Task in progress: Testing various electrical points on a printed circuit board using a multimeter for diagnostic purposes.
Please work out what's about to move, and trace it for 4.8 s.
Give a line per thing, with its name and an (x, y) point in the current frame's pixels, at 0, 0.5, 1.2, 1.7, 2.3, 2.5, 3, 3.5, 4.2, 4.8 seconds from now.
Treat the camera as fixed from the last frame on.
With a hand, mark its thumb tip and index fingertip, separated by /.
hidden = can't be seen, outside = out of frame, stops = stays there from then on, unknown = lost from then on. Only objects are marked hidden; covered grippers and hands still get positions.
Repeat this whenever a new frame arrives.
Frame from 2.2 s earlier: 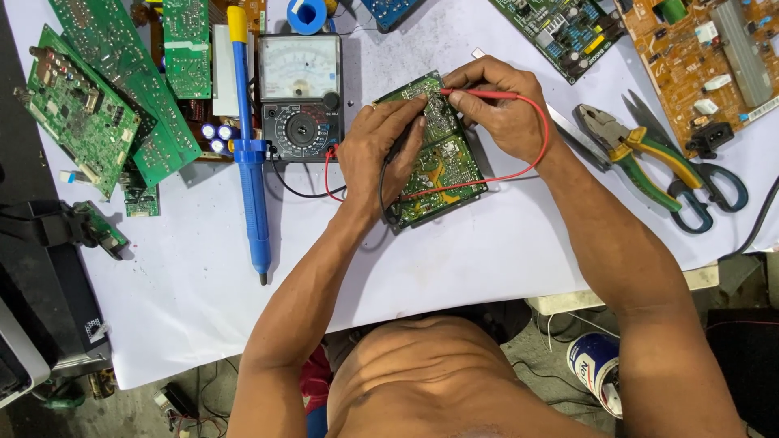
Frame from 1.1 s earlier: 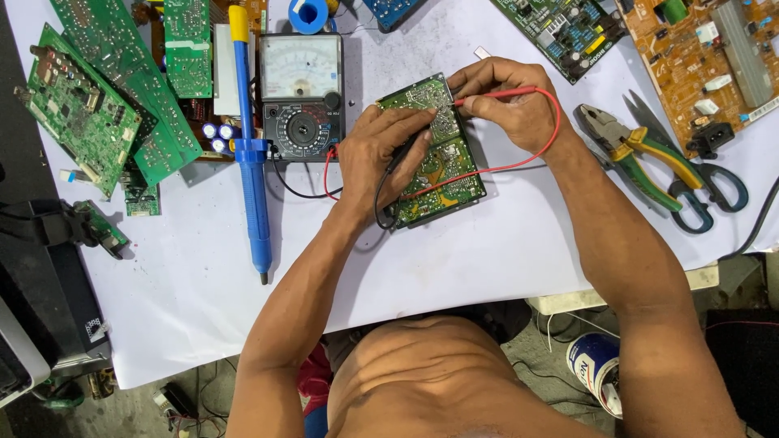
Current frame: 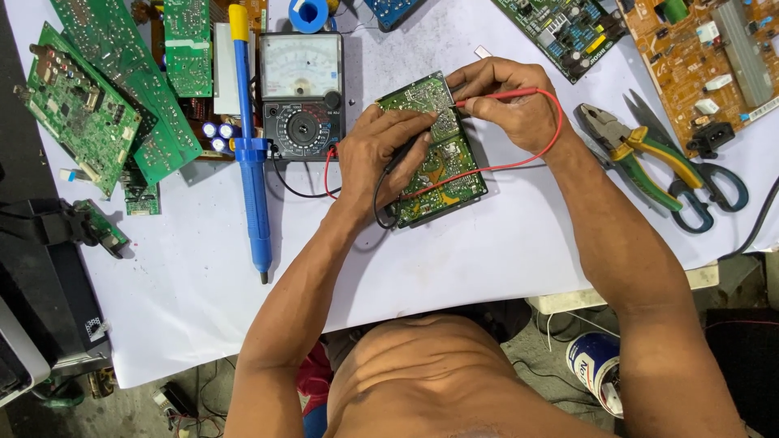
left hand: (427, 132)/(436, 118) (429, 127)/(433, 116) (420, 129)/(419, 107) (413, 132)/(414, 112) (420, 135)/(421, 119) (418, 128)/(419, 112) (415, 135)/(419, 118) stops
right hand: (466, 105)/(461, 101) (461, 102)/(456, 99) (456, 99)/(452, 95) (458, 100)/(456, 96) (455, 102)/(457, 98) (458, 105)/(455, 102) (457, 95)/(456, 97) (452, 100)/(456, 99) (455, 103)/(454, 98) (452, 96)/(449, 91)

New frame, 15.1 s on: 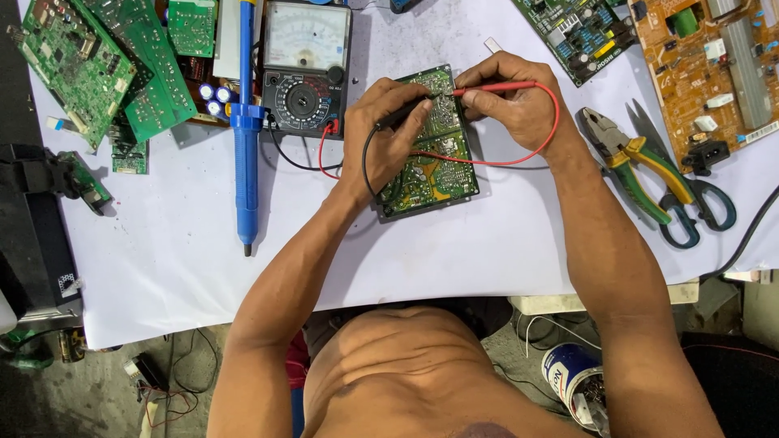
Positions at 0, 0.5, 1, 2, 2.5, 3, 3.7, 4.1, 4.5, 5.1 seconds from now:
black multimeter probe: (400, 112) (401, 113) (404, 110) (401, 109) (400, 106) (402, 104) (397, 103) (395, 92) stops
green circuit board with yellow traces: (426, 142) (426, 143) (426, 143) (425, 143) (426, 142) (426, 144) (423, 148) (415, 143) (406, 146) (407, 141)
left hand: (430, 103)/(430, 93) (430, 106)/(430, 96) (431, 102)/(429, 90) (430, 100)/(430, 88) (430, 98)/(426, 84) (428, 94)/(428, 82) (425, 86)/(426, 74) (422, 76)/(422, 68) (415, 83)/(417, 74) (417, 84)/(419, 73)
right hand: (465, 94)/(461, 83) (463, 91)/(461, 83) (465, 86)/(464, 78) (461, 89)/(458, 80) (458, 90)/(457, 82) (458, 89)/(457, 80) (456, 90)/(457, 79) (453, 83)/(453, 74) (451, 91)/(449, 79) (459, 93)/(455, 82)

